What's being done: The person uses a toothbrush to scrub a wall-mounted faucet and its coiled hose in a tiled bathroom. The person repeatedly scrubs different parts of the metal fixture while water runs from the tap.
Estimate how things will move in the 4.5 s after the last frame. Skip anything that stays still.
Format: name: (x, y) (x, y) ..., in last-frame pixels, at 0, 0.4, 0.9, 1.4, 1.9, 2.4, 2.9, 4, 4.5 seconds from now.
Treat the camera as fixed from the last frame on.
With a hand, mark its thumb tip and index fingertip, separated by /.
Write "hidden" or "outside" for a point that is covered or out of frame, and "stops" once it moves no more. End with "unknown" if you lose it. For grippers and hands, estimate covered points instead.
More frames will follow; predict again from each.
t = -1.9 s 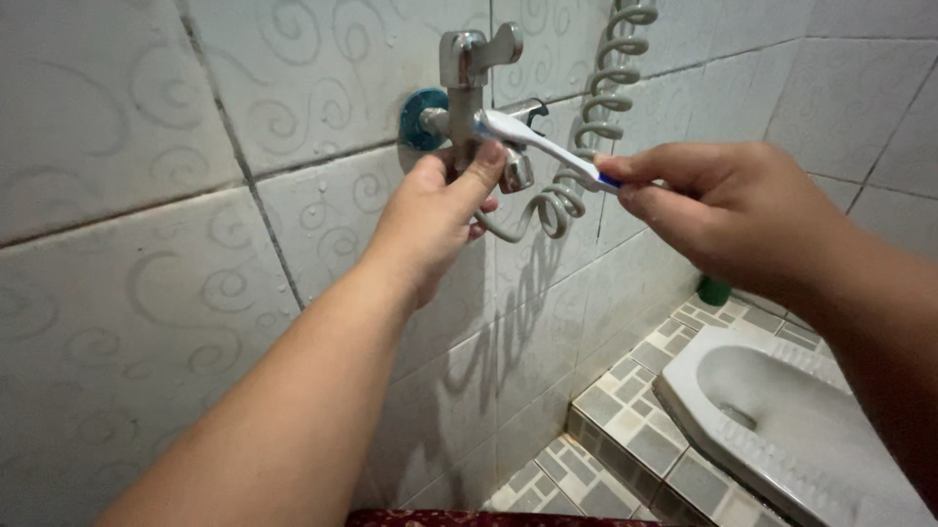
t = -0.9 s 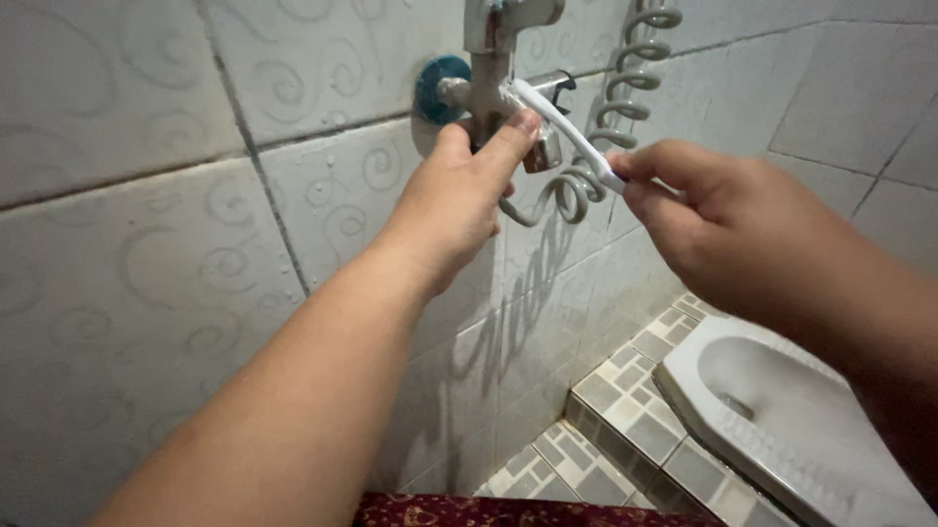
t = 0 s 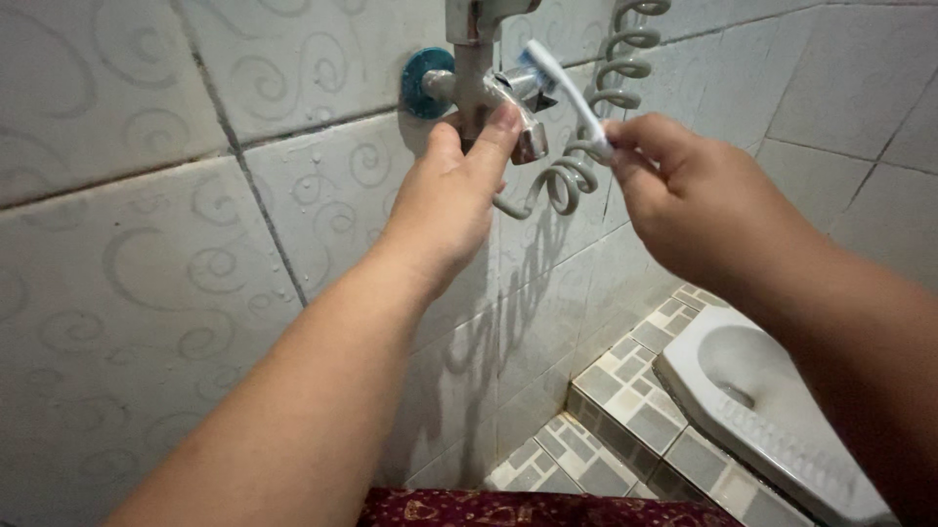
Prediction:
white and blue toothbrush: (588, 114) (550, 109) (556, 115) (548, 115) (554, 117) (586, 138) (570, 146) (577, 136) (604, 125)
left hand: (511, 110)/(493, 134) (514, 104)/(497, 138) (513, 104)/(498, 136) (508, 105)/(497, 139) (510, 110)/(490, 123) (509, 109)/(487, 137) (505, 105)/(484, 133) (506, 110)/(482, 128) (545, 147)/(425, 88)
right hand: (615, 170)/(604, 149) (584, 146)/(575, 125) (592, 160)/(593, 153) (565, 146)/(573, 145) (572, 152)/(588, 163) (620, 207)/(603, 195) (603, 197)/(594, 178) (599, 183)/(594, 163) (623, 172)/(611, 154)

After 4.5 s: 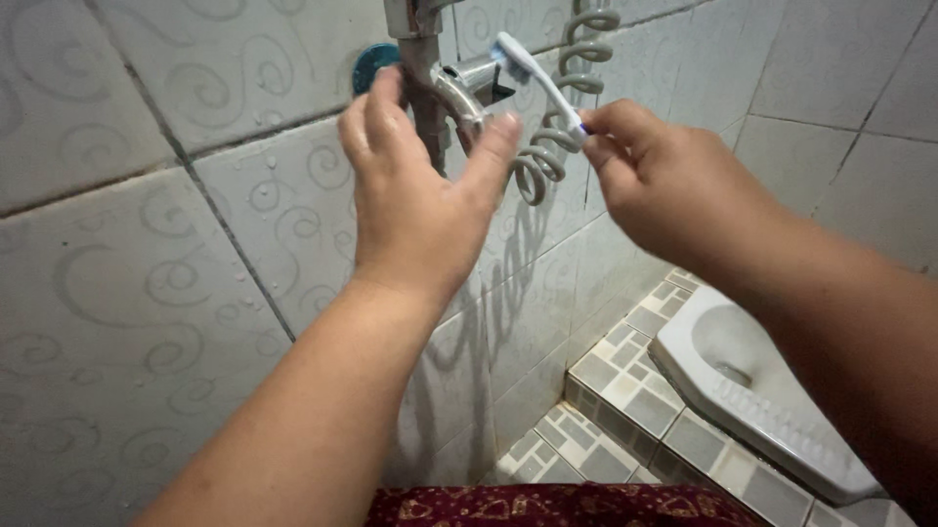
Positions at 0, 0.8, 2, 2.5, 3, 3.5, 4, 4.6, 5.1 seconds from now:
white and blue toothbrush: (564, 105) (557, 72) (537, 99) (574, 65) (524, 112) (517, 121) (536, 100) (554, 109) (549, 106)
left hand: (505, 132)/(382, 78) (509, 166)/(401, 86) (500, 188)/(393, 109) (500, 152)/(384, 88) (505, 141)/(398, 67) (497, 133)/(393, 66) (496, 137)/(396, 76) stops
right hand: (585, 152)/(575, 135) (514, 53)/(501, 102) (470, 49)/(500, 92) (577, 81)/(565, 46) (581, 166)/(541, 125) (556, 174)/(525, 129) (573, 159)/(540, 129) (571, 149)/(556, 107) (579, 161)/(558, 122)

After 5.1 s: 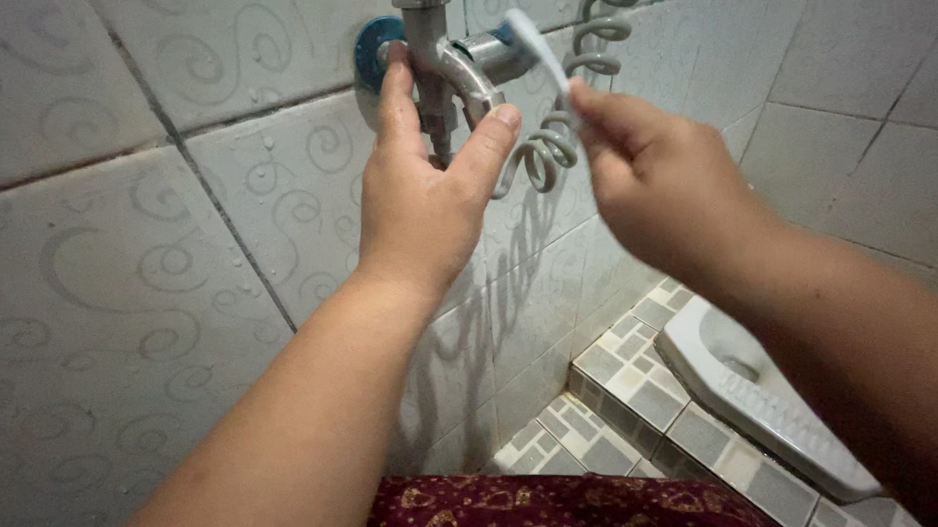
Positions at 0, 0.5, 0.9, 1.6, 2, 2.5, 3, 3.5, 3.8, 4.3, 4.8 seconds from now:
white and blue toothbrush: (563, 85) (547, 80) (570, 82) (561, 88) (542, 70) (535, 75) (522, 89) (523, 96) (512, 83) (508, 76) (574, 82)
left hand: (506, 122)/(400, 51) (506, 122)/(399, 56) (509, 122)/(394, 51) (509, 125)/(397, 55) (509, 127)/(399, 56) (514, 131)/(394, 54) (518, 128)/(400, 48) (514, 127)/(397, 60) (516, 135)/(411, 71) (513, 129)/(397, 66) (510, 131)/(394, 66)
right hand: (593, 145)/(572, 103) (585, 144)/(555, 105) (593, 133)/(565, 94) (589, 139)/(570, 120) (570, 99)/(553, 74) (568, 102)/(552, 74) (568, 128)/(544, 94) (556, 130)/(540, 101) (533, 108)/(513, 78) (543, 109)/(530, 82) (603, 132)/(584, 80)

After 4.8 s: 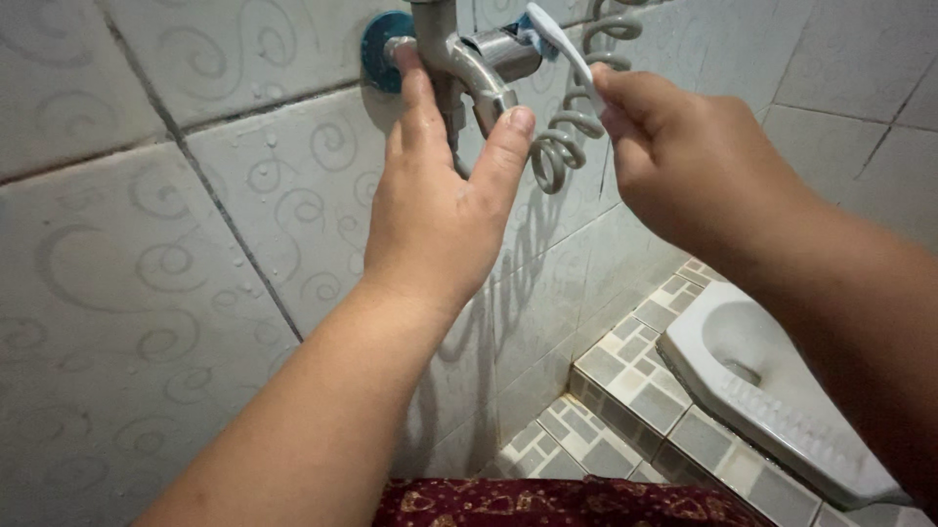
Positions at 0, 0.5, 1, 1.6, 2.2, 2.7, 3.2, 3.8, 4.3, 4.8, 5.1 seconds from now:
white and blue toothbrush: (586, 76) (546, 90) (557, 88) (572, 87) (575, 33) (562, 55) (538, 100) (563, 94) (562, 102) (524, 132) (565, 100)
left hand: (522, 125)/(403, 57) (528, 129)/(410, 69) (527, 130)/(408, 62) (523, 133)/(405, 64) (527, 131)/(410, 64) (529, 132)/(398, 49) (526, 137)/(401, 52) (522, 126)/(398, 62) (517, 121)/(408, 79) (510, 128)/(411, 88) (515, 123)/(410, 91)
right hand: (614, 128)/(595, 75) (569, 160)/(558, 103) (581, 165)/(571, 112) (585, 138)/(577, 86) (631, 77)/(637, 112) (587, 79)/(572, 73) (571, 158)/(560, 134) (568, 156)/(565, 93) (567, 173)/(564, 101) (531, 198)/(529, 123) (565, 155)/(562, 97)

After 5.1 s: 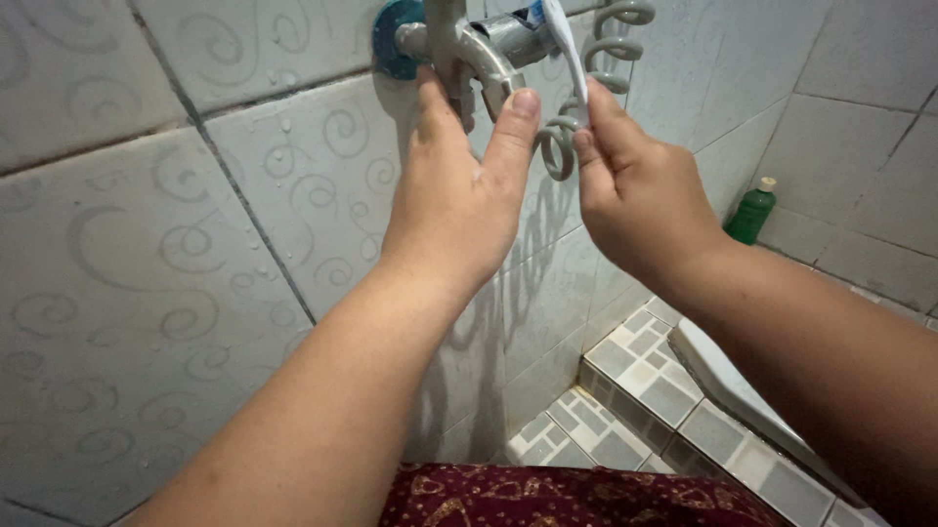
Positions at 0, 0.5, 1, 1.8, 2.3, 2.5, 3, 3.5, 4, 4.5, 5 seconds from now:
white and blue toothbrush: (579, 81) (595, 31) (540, 53) (512, 121) (498, 155) (516, 154) (546, 108) (653, 70) (549, 83) (554, 78) (585, 92)
left hand: (528, 102)/(422, 71) (525, 102)/(427, 60) (529, 99)/(432, 60) (430, 109)/(479, 107) (470, 108)/(493, 116) (483, 93)/(494, 103) (490, 70)/(482, 70) (483, 89)/(483, 70) (467, 75)/(469, 62) (472, 72)/(476, 71) (465, 73)/(472, 72)
right hand: (577, 137)/(576, 77) (608, 56)/(593, 49) (568, 96)/(542, 62) (579, 200)/(522, 130) (544, 205)/(511, 155) (551, 198)/(532, 166) (573, 130)/(588, 109) (673, 103)/(677, 111) (583, 103)/(567, 131) (585, 105)/(575, 130) (608, 145)/(596, 168)

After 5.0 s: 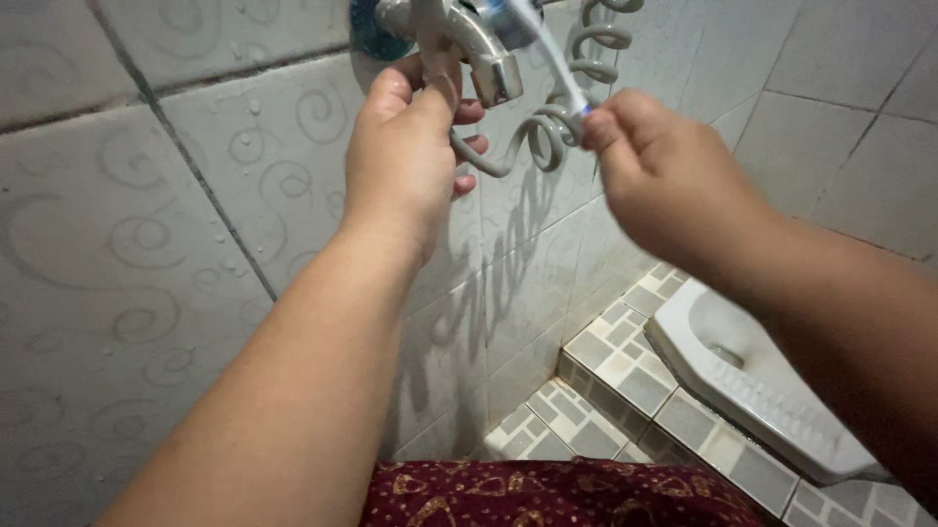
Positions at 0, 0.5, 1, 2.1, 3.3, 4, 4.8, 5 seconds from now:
white and blue toothbrush: (569, 85) (567, 90) (574, 91) (565, 29) (550, 78) (557, 90) (580, 86) (534, 103)
right hand: (591, 138)/(580, 163) (584, 137)/(576, 158) (584, 121)/(579, 140) (571, 28)/(589, 68) (564, 143)/(579, 163) (554, 144)/(573, 166) (574, 120)/(590, 143) (537, 154)/(556, 179)

